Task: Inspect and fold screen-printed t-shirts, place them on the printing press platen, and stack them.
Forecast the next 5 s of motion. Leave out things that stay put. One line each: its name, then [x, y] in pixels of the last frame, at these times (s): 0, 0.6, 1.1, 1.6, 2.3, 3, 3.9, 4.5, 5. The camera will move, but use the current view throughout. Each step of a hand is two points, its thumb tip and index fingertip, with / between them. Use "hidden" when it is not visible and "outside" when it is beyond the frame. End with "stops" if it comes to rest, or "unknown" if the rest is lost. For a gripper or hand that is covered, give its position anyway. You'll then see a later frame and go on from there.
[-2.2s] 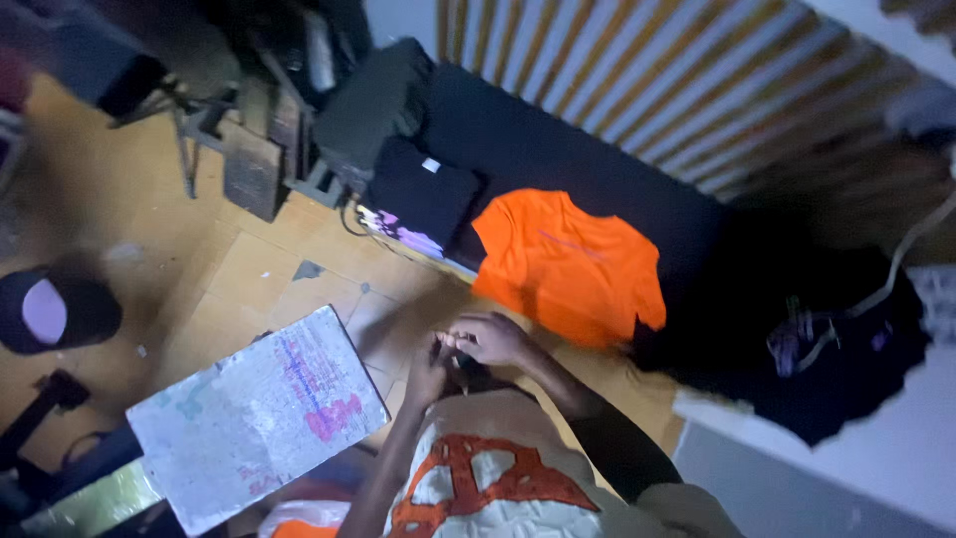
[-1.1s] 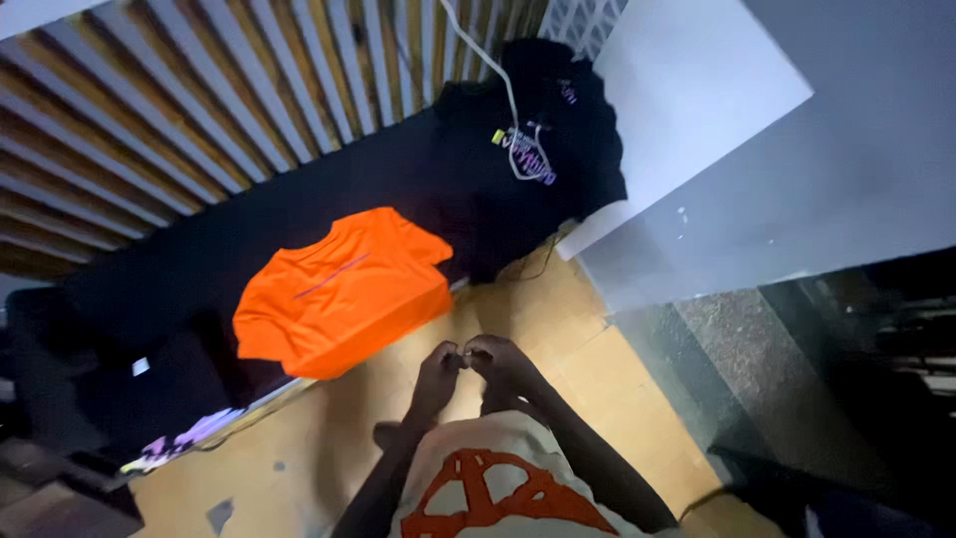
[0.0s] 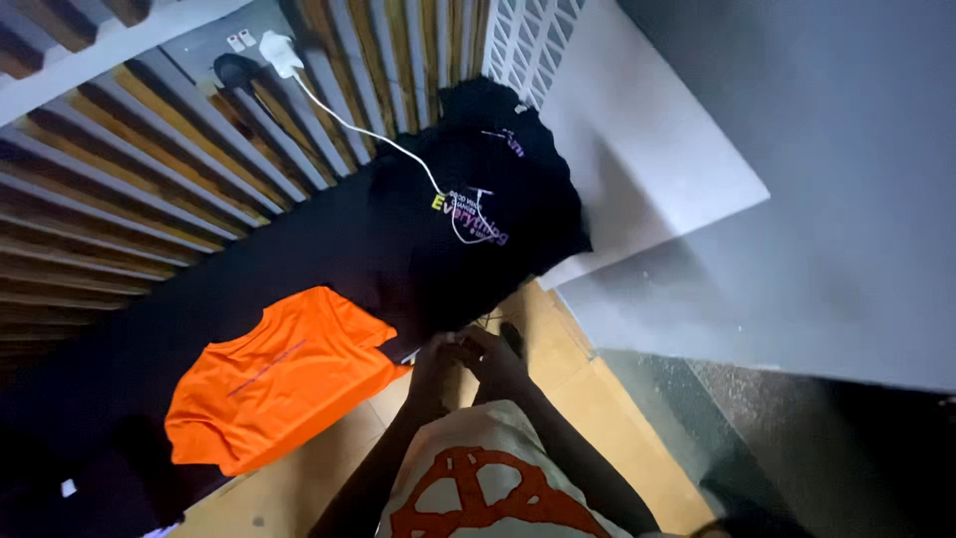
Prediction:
black t-shirt with colorful 'Everything' print: [466, 227] [466, 227] [466, 227] [466, 227] [466, 227] [466, 227] [467, 231] [459, 265] [469, 348]
black phone with white charging cable: [472, 208] [498, 211] [498, 206] [436, 261] [355, 257] [315, 247] stops
left hand: [450, 335]/[459, 343] [496, 214]/[494, 223] [514, 213]/[509, 212] [479, 287]/[471, 271] [370, 277]/[343, 269] [457, 273]/[462, 277] [508, 283]/[496, 276] [485, 276]/[457, 278] [505, 361]/[497, 367]
right hand: [456, 346]/[450, 339] [509, 205]/[506, 204] [513, 196]/[512, 196] [458, 267]/[458, 260] [371, 241]/[374, 238] [480, 260]/[471, 261] [518, 218]/[527, 209] [488, 278]/[481, 276] [504, 350]/[500, 349]

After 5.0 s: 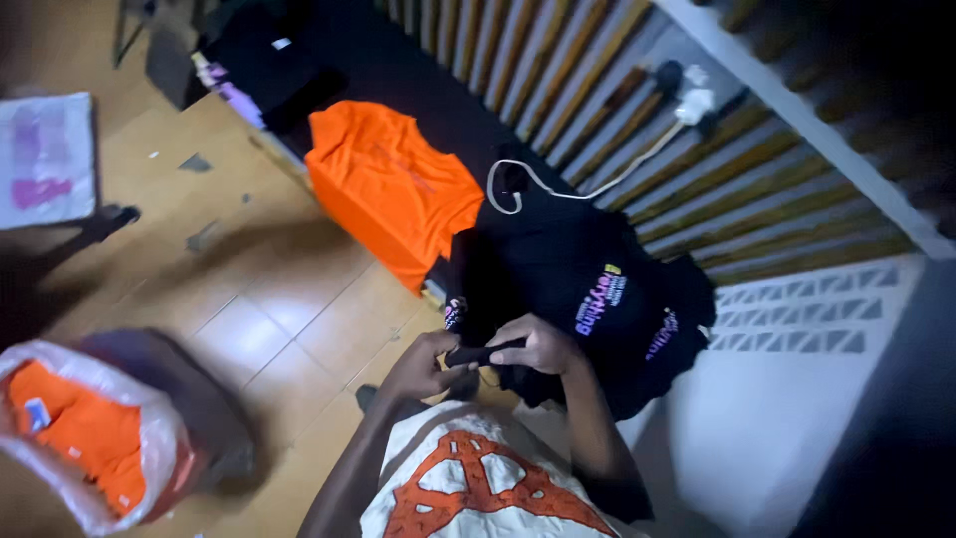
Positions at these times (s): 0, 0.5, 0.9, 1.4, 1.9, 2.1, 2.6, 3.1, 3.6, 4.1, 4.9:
black t-shirt with colorful 'Everything' print: [485, 321] [312, 351] [162, 332] [83, 249] [52, 172] outside outside outside outside outside outside
left hand: [473, 367]/[465, 361] [305, 385]/[297, 373] [204, 368]/[191, 328] [7, 362]/outside [140, 232]/[136, 216] [31, 241]/[31, 222] outside outside outside outside outside
right hand: [487, 361]/[486, 358] [355, 333]/[343, 329] [210, 281]/[197, 277] [196, 179]/[167, 156] [2, 141]/outside [51, 111]/[1, 112] [132, 6]/[98, 9] outside outside [97, 150]/[93, 158] [39, 163]/[42, 159]

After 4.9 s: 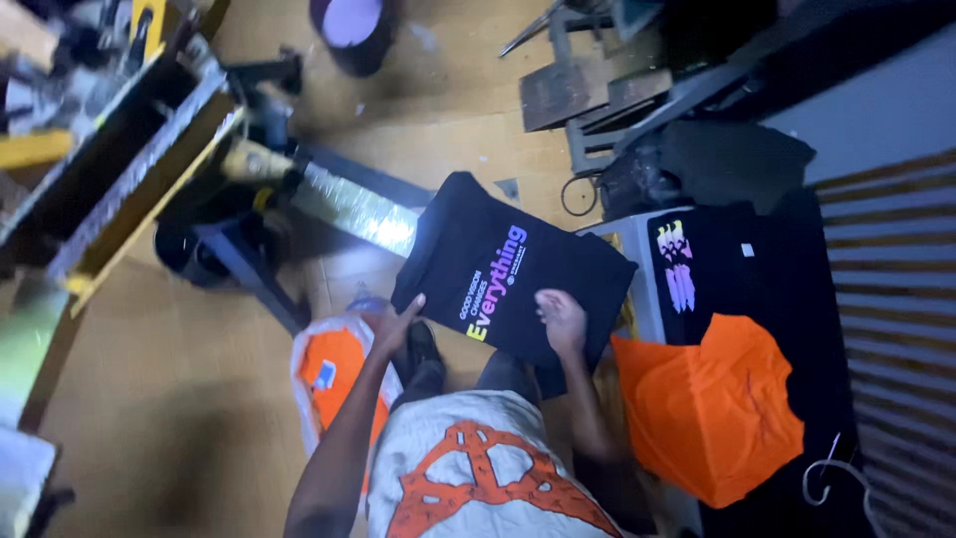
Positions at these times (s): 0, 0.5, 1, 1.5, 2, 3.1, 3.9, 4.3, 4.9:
black t-shirt with colorful 'Everything' print: [515, 281] [510, 293] [512, 287] [514, 287] [533, 288] [527, 226] [478, 282] [485, 293] [468, 300]
left hand: [420, 295]/[407, 295] [425, 298]/[418, 317] [417, 271]/[420, 276] [404, 264]/[413, 269] [440, 191]/[444, 186] [300, 134]/[255, 57] [326, 274]/[336, 295] [351, 351]/[358, 350] [316, 349]/[328, 323]
right hand: [542, 297]/[544, 293] [625, 362]/[613, 364] [611, 361]/[603, 343] [609, 365]/[597, 344] [665, 332]/[674, 331] [771, 327]/[806, 309] [598, 418]/[604, 415] [603, 428]/[630, 403] [581, 432]/[597, 410]

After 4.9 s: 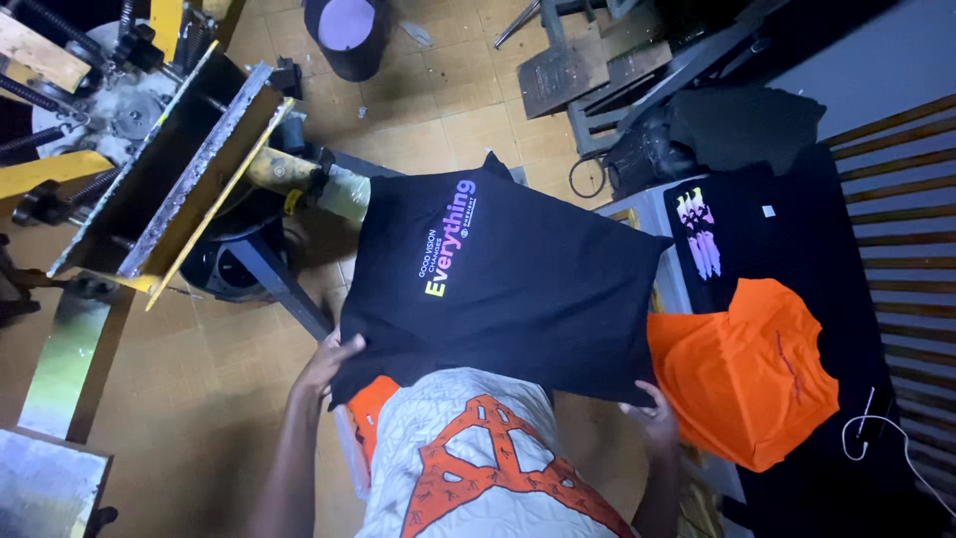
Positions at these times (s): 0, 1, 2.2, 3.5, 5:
black t-shirt with colorful 'Everything' print: [505, 284] [514, 251] [510, 257] [500, 266] [503, 262]
left hand: [365, 342]/[371, 318] [391, 191]/[394, 200] [365, 233]/[366, 243] [357, 230]/[357, 245] [402, 261]/[390, 251]
right hand: [628, 405]/[640, 383] [653, 311]/[656, 299] [669, 326]/[668, 326] [656, 349]/[649, 357] [453, 290]/[453, 261]

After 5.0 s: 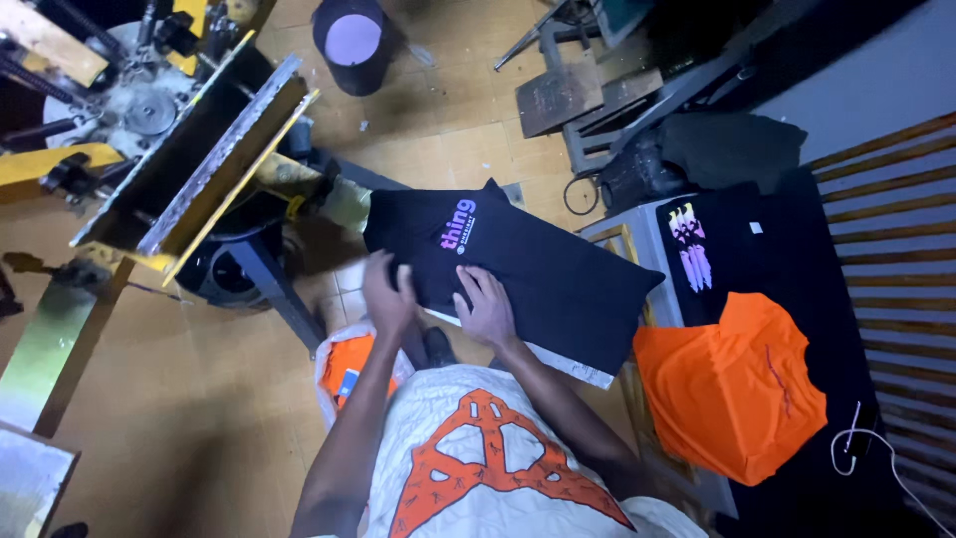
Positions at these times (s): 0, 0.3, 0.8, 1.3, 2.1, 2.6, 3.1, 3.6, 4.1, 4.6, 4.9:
left hand: [406, 268]/[394, 258] [474, 279]/[461, 247] [473, 275]/[460, 247] [444, 180]/[416, 196] [452, 178]/[430, 186] [424, 190]/[423, 180] [398, 219]/[402, 216] [419, 215]/[417, 212] [413, 204]/[406, 199] [403, 199]/[394, 204] [425, 209]/[415, 190]
right hand: [456, 298]/[456, 269] [476, 304]/[501, 267] [622, 319]/[643, 316] [630, 264]/[619, 277] [665, 249]/[669, 247] [687, 289]/[691, 276] [647, 346]/[655, 329] [649, 322]/[640, 319] [452, 230]/[463, 226] [462, 244]/[471, 252] [466, 246]/[477, 244]

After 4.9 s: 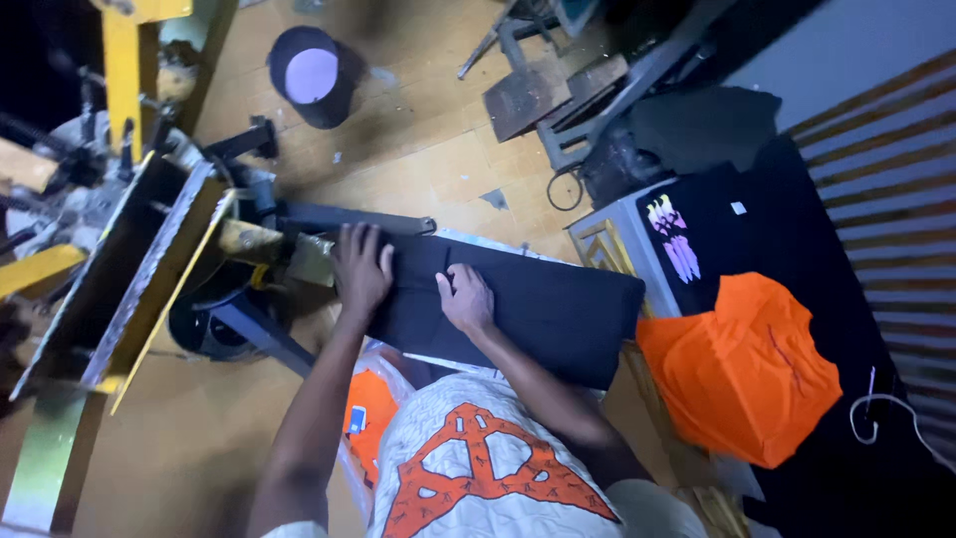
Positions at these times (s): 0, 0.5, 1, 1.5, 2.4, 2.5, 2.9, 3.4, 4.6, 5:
black t-shirt with colorful 'Everything' print: [490, 309] [478, 303] [477, 301] [486, 304] [445, 292] stops
left hand: [389, 248]/[377, 230] [422, 267]/[413, 241] [479, 311]/[464, 280] [478, 317]/[465, 285] [487, 358]/[471, 326] [487, 358]/[461, 330] [457, 355]/[437, 320] [449, 356]/[440, 340] [436, 349]/[436, 345] [448, 343]/[446, 334]
right hand: [437, 277]/[449, 273] [544, 310]/[584, 292] [621, 322]/[609, 314] [632, 327]/[639, 313] [467, 300]/[479, 269] [453, 302]/[468, 272] [504, 309]/[507, 299] [479, 317]/[479, 306] [463, 330]/[465, 312] [469, 350]/[461, 337]

